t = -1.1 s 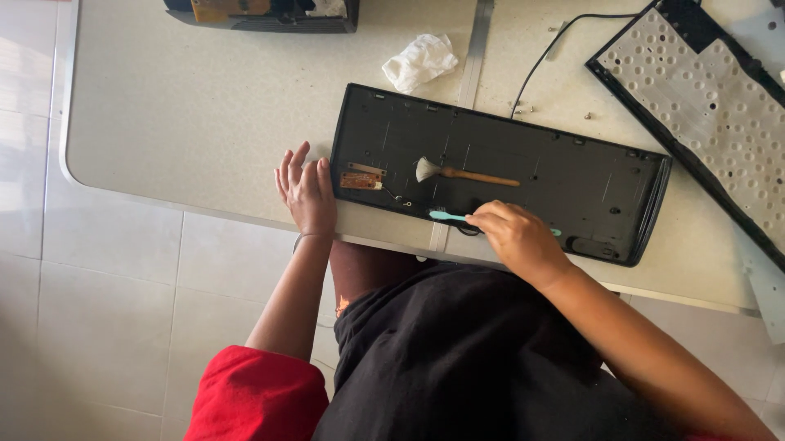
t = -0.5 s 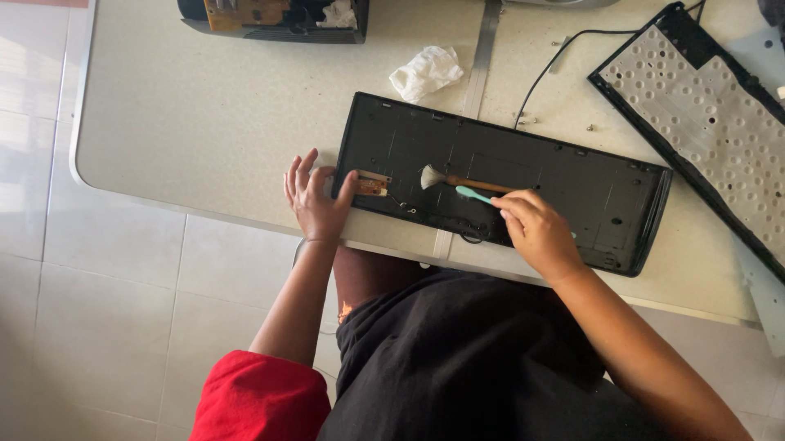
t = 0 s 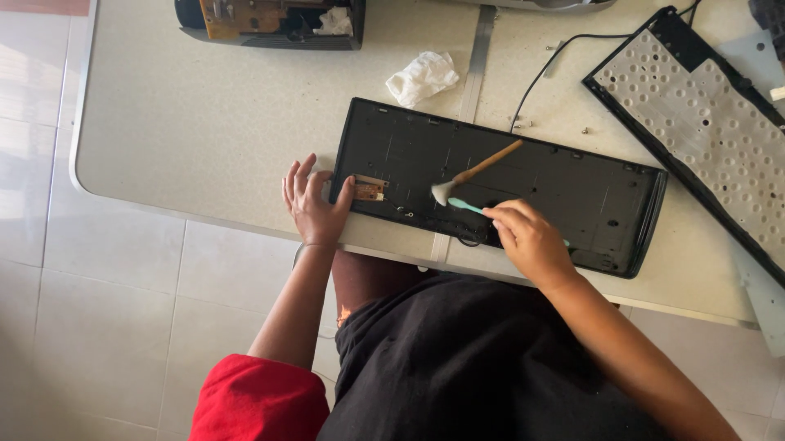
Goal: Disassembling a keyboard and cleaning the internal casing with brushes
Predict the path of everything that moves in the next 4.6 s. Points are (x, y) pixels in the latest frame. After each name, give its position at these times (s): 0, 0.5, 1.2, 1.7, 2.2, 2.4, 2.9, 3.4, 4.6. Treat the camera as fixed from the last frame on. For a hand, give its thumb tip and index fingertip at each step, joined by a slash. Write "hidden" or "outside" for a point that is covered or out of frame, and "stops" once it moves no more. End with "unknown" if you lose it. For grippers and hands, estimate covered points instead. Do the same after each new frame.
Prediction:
mint green toothbrush: (507, 220) (512, 197) (468, 193) (464, 207) (464, 209) (463, 209) (463, 209) (427, 200) (415, 196)
wooden-handled soft brush: (476, 169) (475, 159) (493, 157) stops
small brown circuit board: (365, 191) (365, 191) (365, 191) (363, 195) (362, 196) (362, 198) (359, 207) (358, 218) (359, 211)
left hand: (353, 180)/(331, 177) (352, 182)/(331, 173) (351, 182)/(327, 166) (372, 208)/(359, 189) (366, 209)/(357, 188) (365, 213)/(355, 190) (362, 223)/(350, 201) (361, 234)/(348, 212) (365, 218)/(347, 202)
right hand: (499, 221)/(488, 212) (499, 203)/(489, 194) (456, 196)/(447, 187) (456, 211)/(445, 201) (452, 212)/(443, 203) (452, 212)/(443, 202) (452, 212)/(442, 203) (418, 204)/(407, 201) (416, 199)/(399, 196)

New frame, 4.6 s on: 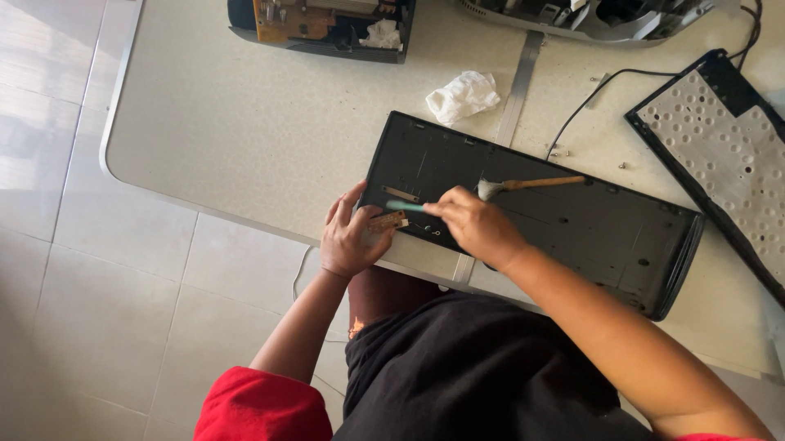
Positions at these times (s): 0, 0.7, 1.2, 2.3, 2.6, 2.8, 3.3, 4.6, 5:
mint green toothbrush: (446, 212) (434, 175) (433, 182) (480, 219) (480, 196) (458, 201) (551, 218) (598, 273) (598, 273)
wooden-handled soft brush: (530, 184) (530, 184) (530, 184) (530, 184) (530, 184) (530, 184) (530, 184) (457, 182) (460, 193)
right hand: (447, 215)/(430, 211) (428, 178)/(414, 181) (424, 182)/(413, 185) (480, 219)/(463, 214) (475, 203)/(456, 195) (457, 195)/(438, 187) (549, 231)/(538, 213) (467, 173)/(470, 173) (475, 172)/(479, 173)

